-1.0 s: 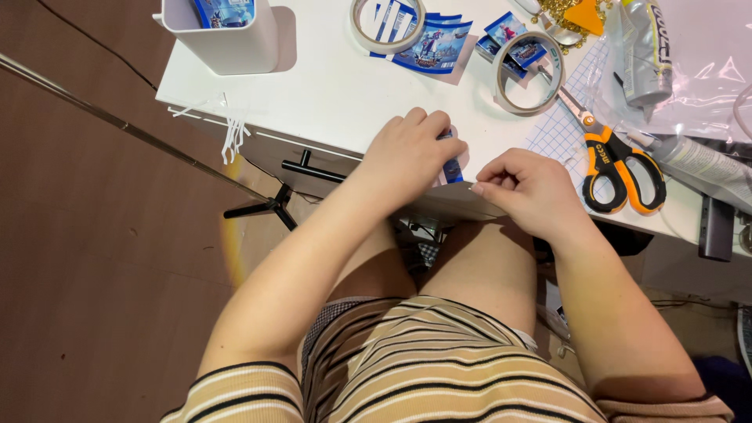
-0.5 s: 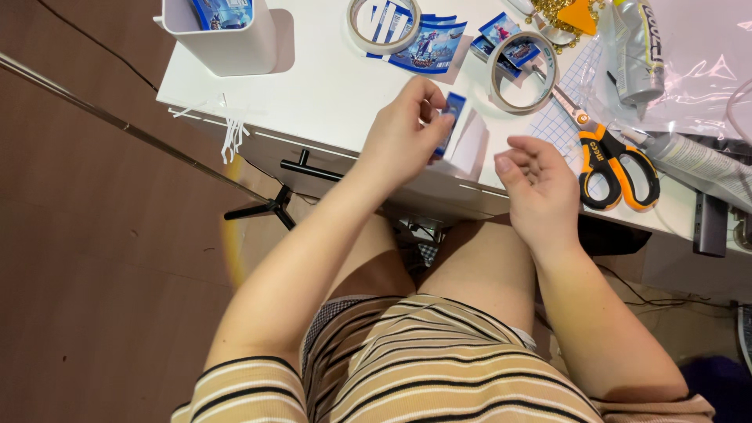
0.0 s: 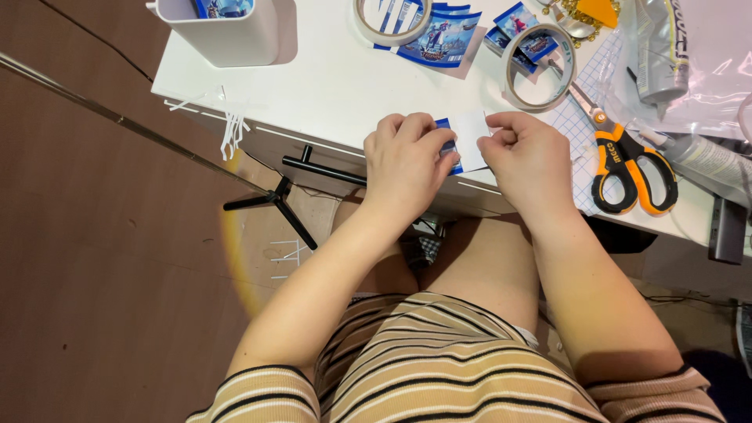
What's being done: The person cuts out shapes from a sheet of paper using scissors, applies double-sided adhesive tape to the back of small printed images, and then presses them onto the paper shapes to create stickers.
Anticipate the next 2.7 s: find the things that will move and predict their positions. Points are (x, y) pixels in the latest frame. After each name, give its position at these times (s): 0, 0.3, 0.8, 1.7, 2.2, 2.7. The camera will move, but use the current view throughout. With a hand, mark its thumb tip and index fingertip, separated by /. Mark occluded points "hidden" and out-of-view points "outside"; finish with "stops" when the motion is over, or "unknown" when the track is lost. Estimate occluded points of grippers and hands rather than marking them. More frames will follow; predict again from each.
right hand: (486, 143)/(491, 123) (486, 145)/(485, 126) (473, 147)/(482, 123) (494, 142)/(478, 123) (467, 146)/(460, 123) (465, 149)/(457, 125)

